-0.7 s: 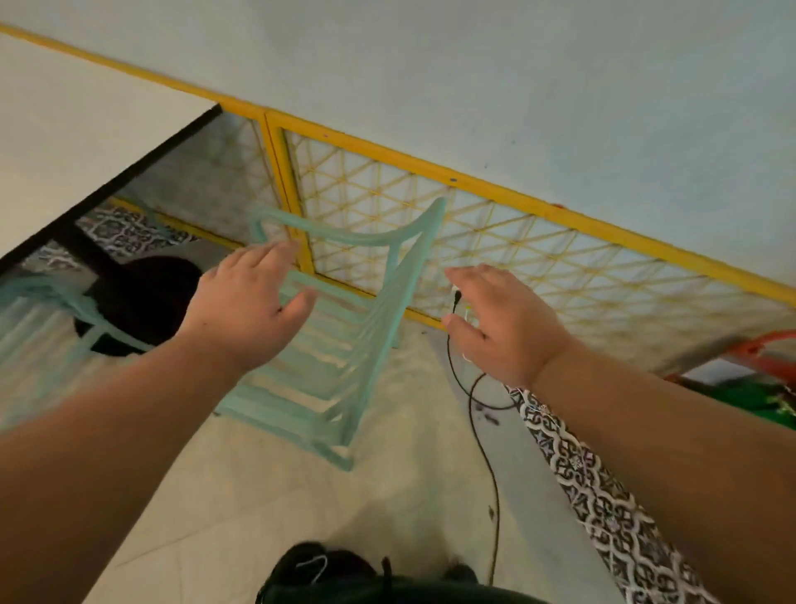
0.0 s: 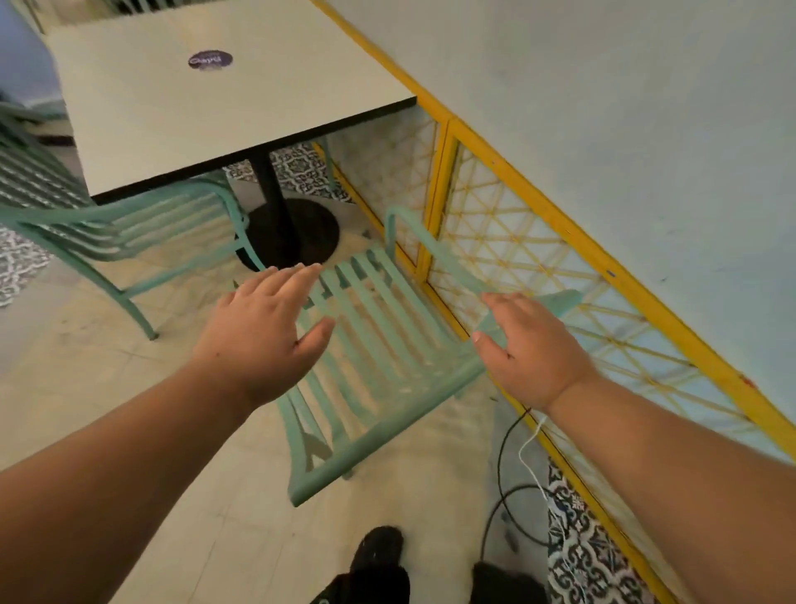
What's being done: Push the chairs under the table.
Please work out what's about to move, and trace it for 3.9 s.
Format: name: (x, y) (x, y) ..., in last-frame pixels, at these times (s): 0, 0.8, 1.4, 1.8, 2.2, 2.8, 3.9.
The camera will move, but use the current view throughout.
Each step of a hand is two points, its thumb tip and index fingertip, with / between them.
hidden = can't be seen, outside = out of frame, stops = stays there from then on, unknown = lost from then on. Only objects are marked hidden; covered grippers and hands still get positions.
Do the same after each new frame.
mint green slatted armchair: (388, 361) (388, 361) (383, 320) (363, 280) (344, 246) (330, 218) (334, 183)
left hand: (330, 317)/(314, 265) (414, 400)/(350, 361) (416, 369)/(361, 394) (384, 314)/(337, 335) (358, 270)/(319, 292) (340, 232)/(303, 255) (327, 204)/(301, 193)
right hand: (477, 332)/(486, 295) (471, 333)/(468, 311) (457, 300)/(492, 307) (429, 255)/(458, 265) (404, 218)/(431, 231) (385, 185)/(410, 198) (392, 161)/(400, 156)

